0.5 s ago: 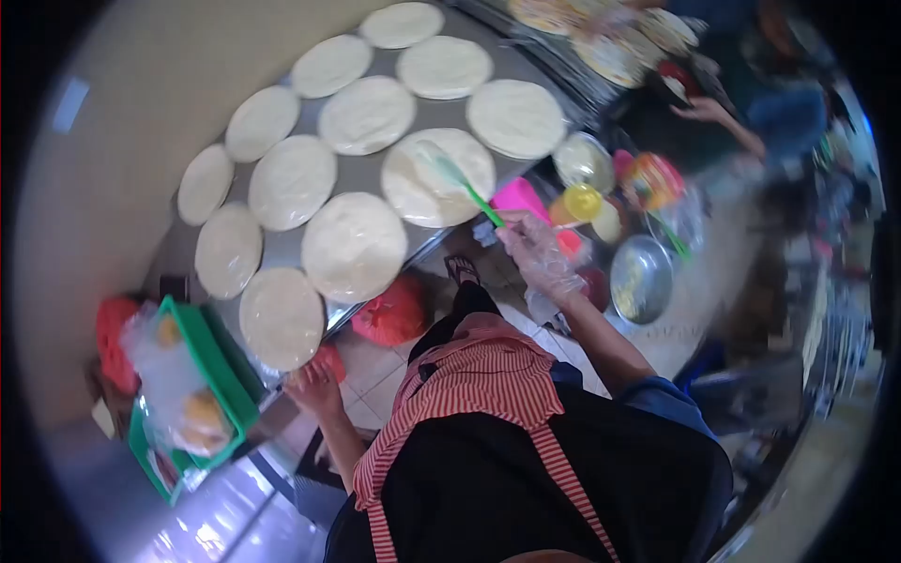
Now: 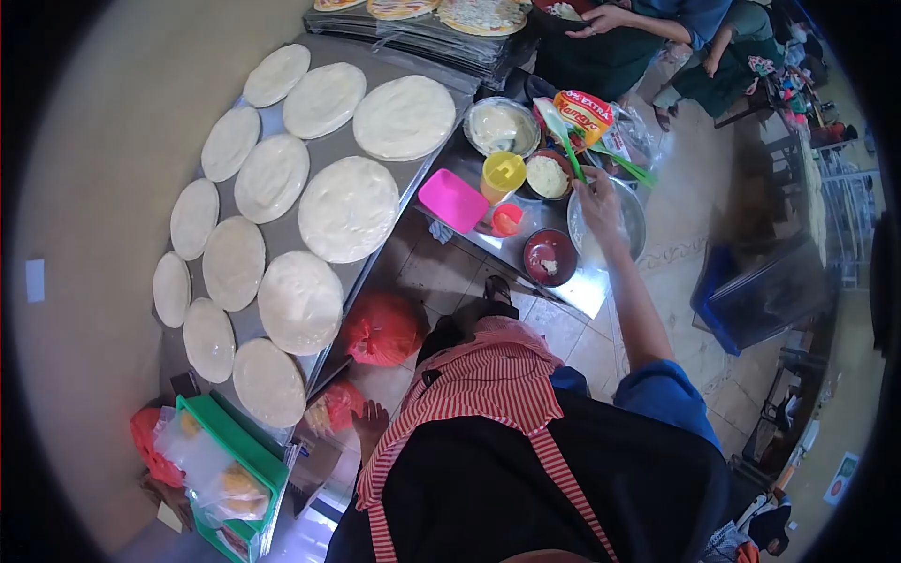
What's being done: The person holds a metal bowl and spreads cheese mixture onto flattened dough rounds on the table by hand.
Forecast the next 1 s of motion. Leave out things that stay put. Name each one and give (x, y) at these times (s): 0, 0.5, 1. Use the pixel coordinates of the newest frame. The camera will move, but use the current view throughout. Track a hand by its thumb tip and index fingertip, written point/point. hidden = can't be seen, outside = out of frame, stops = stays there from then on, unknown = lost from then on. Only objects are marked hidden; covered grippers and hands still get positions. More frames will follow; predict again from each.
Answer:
green spatula: (565, 139) (540, 149) (540, 149)
left hand: (348, 413)/(364, 404) (399, 365)/(414, 364) (422, 302)/(433, 309)
right hand: (581, 184)/(584, 174) (587, 166)/(590, 154) (613, 263)/(613, 261)

